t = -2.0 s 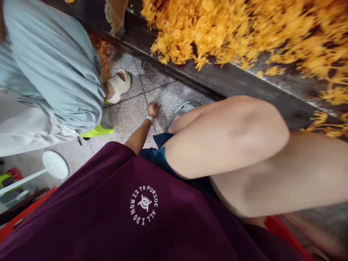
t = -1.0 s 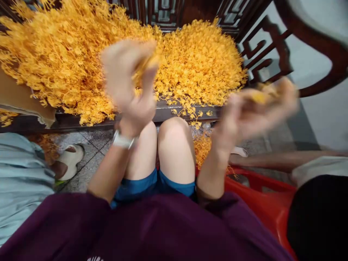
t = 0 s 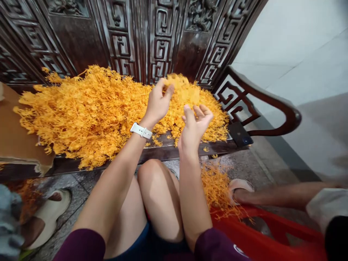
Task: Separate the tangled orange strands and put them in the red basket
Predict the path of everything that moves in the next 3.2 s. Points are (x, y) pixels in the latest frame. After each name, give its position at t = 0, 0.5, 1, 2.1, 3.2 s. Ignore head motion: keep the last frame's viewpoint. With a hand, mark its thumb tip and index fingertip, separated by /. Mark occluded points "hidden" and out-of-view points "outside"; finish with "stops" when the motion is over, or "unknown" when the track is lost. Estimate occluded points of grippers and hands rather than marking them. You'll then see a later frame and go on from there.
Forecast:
orange branched plastic sprig: (182, 88) (186, 70) (173, 63) (180, 81) (125, 75)
left hand: (177, 83)/(173, 90) (173, 80)/(172, 88) (167, 77)/(168, 84) (172, 84)/(167, 95) (131, 80)/(127, 89)
right hand: (189, 107)/(201, 102) (178, 93)/(178, 93) (191, 102)/(189, 109) (165, 114)/(164, 126) (162, 229)/(157, 229)

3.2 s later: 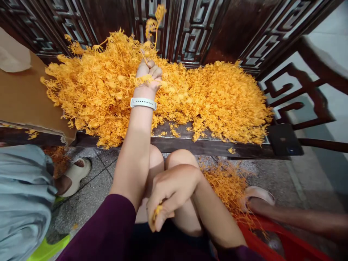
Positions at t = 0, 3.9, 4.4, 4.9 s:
orange branched plastic sprig: (151, 45) (223, 97) (174, 46) (184, 45)
left hand: (157, 52)/(151, 65) (220, 92)/(211, 96) (169, 54)/(166, 67) (183, 55)/(177, 64)
right hand: (181, 252)/(171, 240) (195, 110)/(187, 121) (154, 192)/(160, 187) (192, 119)/(183, 120)

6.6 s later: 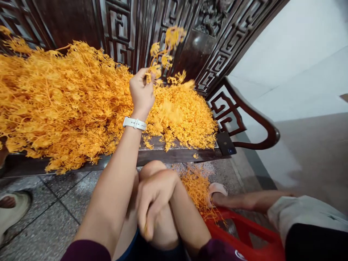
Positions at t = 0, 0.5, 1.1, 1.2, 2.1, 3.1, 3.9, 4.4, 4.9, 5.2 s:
orange branched plastic sprig: (163, 54) (158, 62) (197, 123) (196, 125) (176, 118) (175, 117) (161, 83) (171, 120) (163, 84) (154, 76)
small orange plastic floret: hidden hidden hidden hidden hidden hidden hidden hidden (136, 186) (227, 124)
left hand: (165, 68)/(163, 71) (161, 78)/(156, 88) (185, 120)/(172, 119) (185, 122)/(172, 119) (178, 116)/(175, 112) (177, 104)/(176, 105) (170, 87)/(163, 93) (179, 114)/(175, 112) (175, 91)/(167, 95) (169, 76)/(160, 84)
right hand: (148, 230)/(148, 214) (199, 143)/(172, 137) (178, 133)/(161, 137) (162, 137)/(158, 141) (167, 132)/(166, 135) (174, 138)/(173, 145) (172, 133)/(164, 130) (169, 130)/(163, 131) (140, 198)/(130, 202) (188, 142)/(170, 159)

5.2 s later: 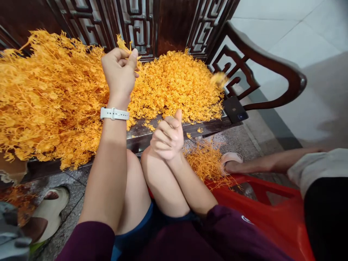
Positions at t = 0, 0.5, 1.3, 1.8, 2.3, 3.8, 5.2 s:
orange branched plastic sprig: (124, 48) (132, 53) (135, 55) (141, 53) (155, 44) (177, 95) (119, 71)
left hand: (141, 41)/(136, 57) (141, 55)/(137, 64) (147, 60)/(142, 69) (153, 59)/(150, 68) (196, 89)/(194, 93) (190, 86)/(174, 100) (126, 56)/(126, 66)
right hand: (177, 116)/(161, 138) (183, 141)/(186, 147) (199, 137)/(199, 140) (196, 140)/(197, 133) (227, 101)/(211, 96) (235, 66)/(237, 69) (180, 163)/(174, 162)

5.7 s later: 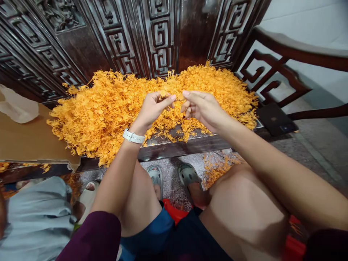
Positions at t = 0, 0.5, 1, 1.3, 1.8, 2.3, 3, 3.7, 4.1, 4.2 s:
orange branched plastic sprig: (167, 94) (176, 104) (156, 96) (162, 89) (168, 98) (173, 103) (156, 96) (183, 114) (189, 114) (188, 115)
left hand: (179, 94)/(173, 102) (184, 103)/(176, 106) (160, 91)/(158, 95) (167, 90)/(167, 93) (173, 93)/(171, 96) (176, 92)/(173, 96) (161, 89)/(161, 90) (194, 117)/(182, 125) (193, 124)/(180, 126) (195, 129)/(192, 128)
right hand: (182, 90)/(184, 100) (181, 118)/(195, 123) (206, 209)/(213, 208) (214, 77)/(213, 85) (187, 102)/(188, 84) (177, 110)/(182, 108) (200, 74)/(185, 90) (181, 109)/(190, 115) (177, 117)/(189, 116) (177, 115)/(192, 121)

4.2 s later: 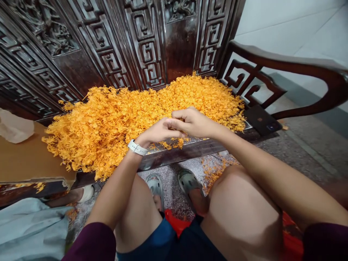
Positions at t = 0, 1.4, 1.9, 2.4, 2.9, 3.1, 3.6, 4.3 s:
orange branched plastic sprig: (176, 123) (169, 133) (155, 122) (114, 98) (151, 122) (150, 105) (174, 87) (206, 86)
left hand: (184, 135)/(181, 135) (173, 138)/(167, 143) (156, 105)/(160, 125) (113, 94)/(141, 101) (133, 94)/(151, 94) (142, 91)/(157, 91) (163, 103)/(165, 109) (150, 120)/(145, 103)
right hand: (164, 125)/(179, 129) (161, 112)/(175, 129) (175, 90)/(188, 110) (194, 86)/(190, 87) (150, 140)/(154, 128) (160, 106)/(157, 126) (195, 77)/(179, 101) (219, 62)/(204, 96)

